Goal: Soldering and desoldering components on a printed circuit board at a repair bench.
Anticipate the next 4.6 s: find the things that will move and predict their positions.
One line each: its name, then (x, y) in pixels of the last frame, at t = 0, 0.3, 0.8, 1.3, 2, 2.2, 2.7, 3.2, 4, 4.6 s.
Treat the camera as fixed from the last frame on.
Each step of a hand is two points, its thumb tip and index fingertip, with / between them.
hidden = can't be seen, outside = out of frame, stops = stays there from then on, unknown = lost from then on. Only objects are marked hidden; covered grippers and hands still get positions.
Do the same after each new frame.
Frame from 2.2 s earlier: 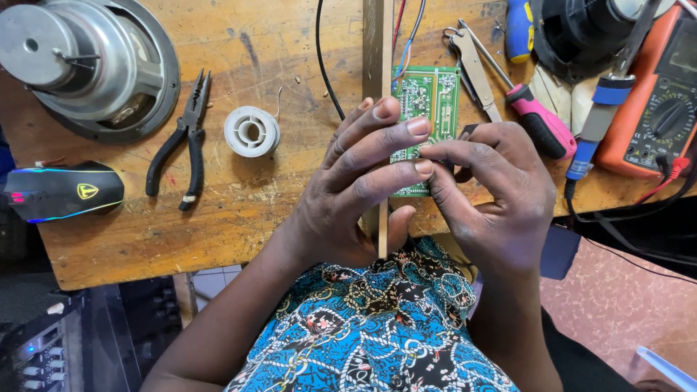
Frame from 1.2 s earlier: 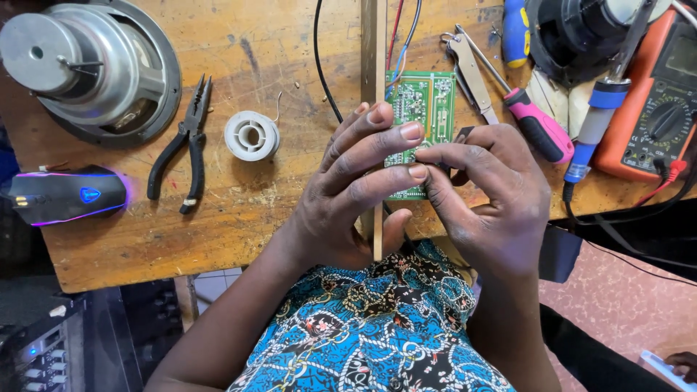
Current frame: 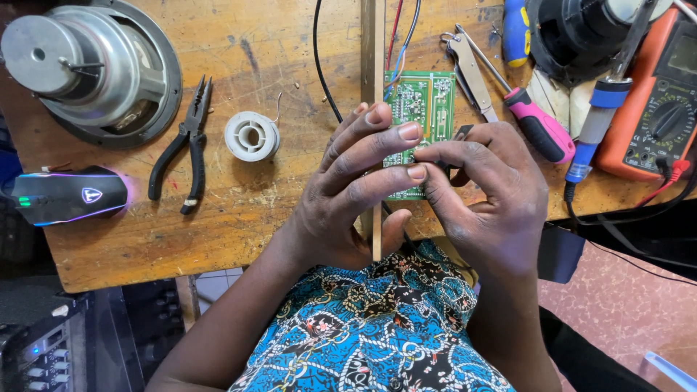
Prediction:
small thin metal blade: (461, 134) (461, 134) (462, 134) (466, 132) (471, 149) (482, 142) (468, 155) (458, 149) stops
right hand: (422, 155)/(423, 149) (423, 154)/(423, 151) (423, 154)/(423, 150) (431, 157)/(432, 147) (458, 153)/(455, 131) (465, 152)/(497, 99) (461, 151)/(463, 145) (448, 152)/(454, 141) (444, 151)/(448, 146) (448, 152)/(451, 145)

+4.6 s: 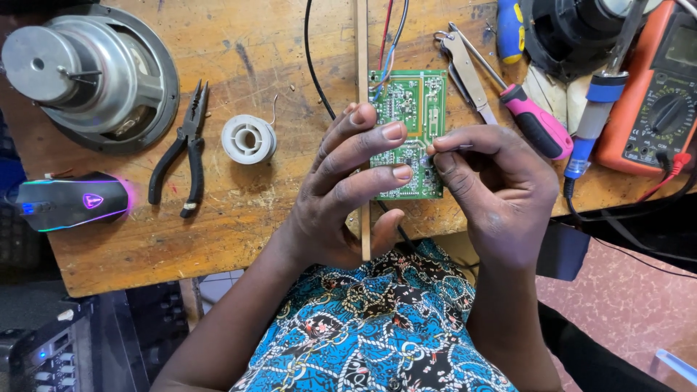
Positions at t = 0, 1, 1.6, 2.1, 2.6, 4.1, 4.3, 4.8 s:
small thin metal blade: (451, 149) (451, 150) (451, 150) (451, 150) hidden hidden hidden (467, 148)
right hand: (440, 150)/(443, 143) (439, 149)/(441, 144) (439, 149)/(441, 144) (439, 149)/(441, 144) (439, 158)/(422, 153) (415, 154)/(414, 155) (416, 154)/(415, 153) (445, 155)/(458, 129)

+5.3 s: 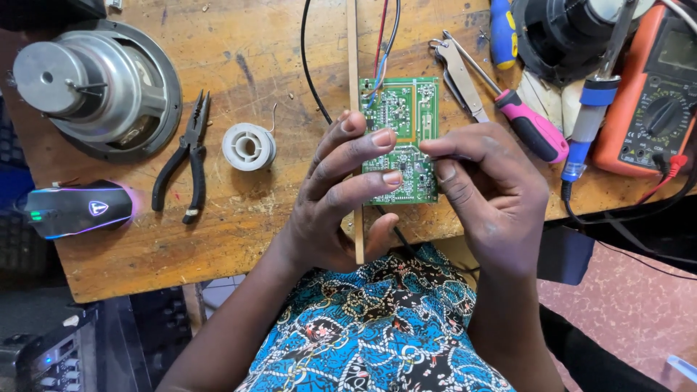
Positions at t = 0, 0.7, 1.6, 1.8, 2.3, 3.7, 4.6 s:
green circuit board attached to a wooden panel: (389, 124) (386, 123) (386, 122) (385, 123) (390, 130) (384, 128) (341, 144)
small thin metal blade: (442, 158) (438, 143) (437, 144) (437, 144) (537, 124) (451, 148) (528, 134)
left hand: (392, 213)/(391, 182) (387, 212)/(386, 181) (387, 211)/(387, 180) (389, 213)/(387, 181) (387, 215)/(381, 186) (384, 215)/(376, 182) (303, 204)/(324, 176)
right hand: (441, 155)/(429, 145) (431, 145)/(426, 129) (428, 146)/(422, 132) (428, 146)/(422, 132) (546, 122)/(570, 69) (446, 152)/(450, 129) (538, 130)/(551, 89)

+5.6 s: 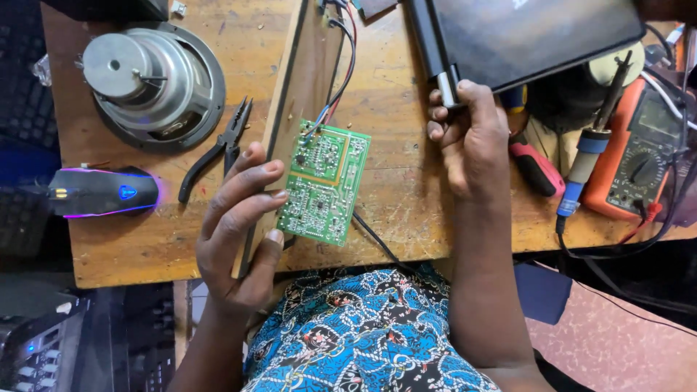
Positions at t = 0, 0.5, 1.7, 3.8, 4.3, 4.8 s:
green circuit board attached to a wooden panel: (315, 171) (314, 169) (344, 182) (354, 149) (356, 154) (358, 160)
black Toshiba laptop: (525, 30) (483, 39) (455, 31) outside stops
left hand: (272, 226)/(282, 202) (274, 223)/(288, 200) (304, 231)/(327, 216) (331, 216)/(338, 193) (329, 218)/(341, 193) (333, 223)/(346, 199)
right hand: (462, 85)/(455, 90) (425, 121)/(423, 125) (397, 87)/(396, 124) (696, 47)/outside (668, 66)/(679, 69) outside

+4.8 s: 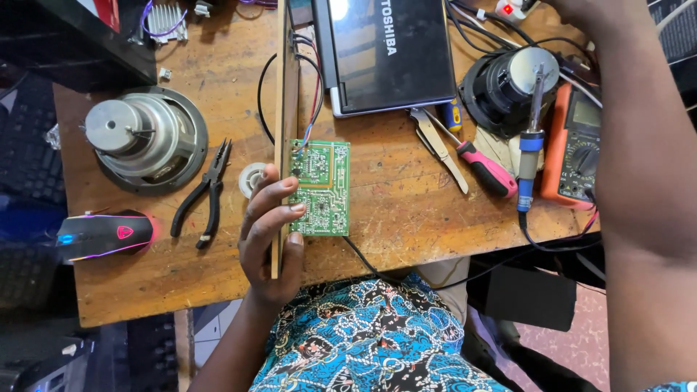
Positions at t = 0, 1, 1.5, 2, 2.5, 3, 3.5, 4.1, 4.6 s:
green circuit board attached to a wooden panel: (311, 179) (303, 169) (297, 170) (295, 170) (310, 176) (322, 172) stops
small thin metal blade: hidden hidden hidden hidden (389, 147) (389, 183) (372, 192) (367, 195) (383, 186)
left hand: (296, 234)/(304, 212) (283, 221)/(292, 204) (276, 222)/(291, 206) (271, 222)/(285, 204) (305, 231)/(307, 205) (338, 231)/(327, 203) (322, 231)/(327, 214) (320, 230)/(323, 214) (320, 231)/(320, 216)

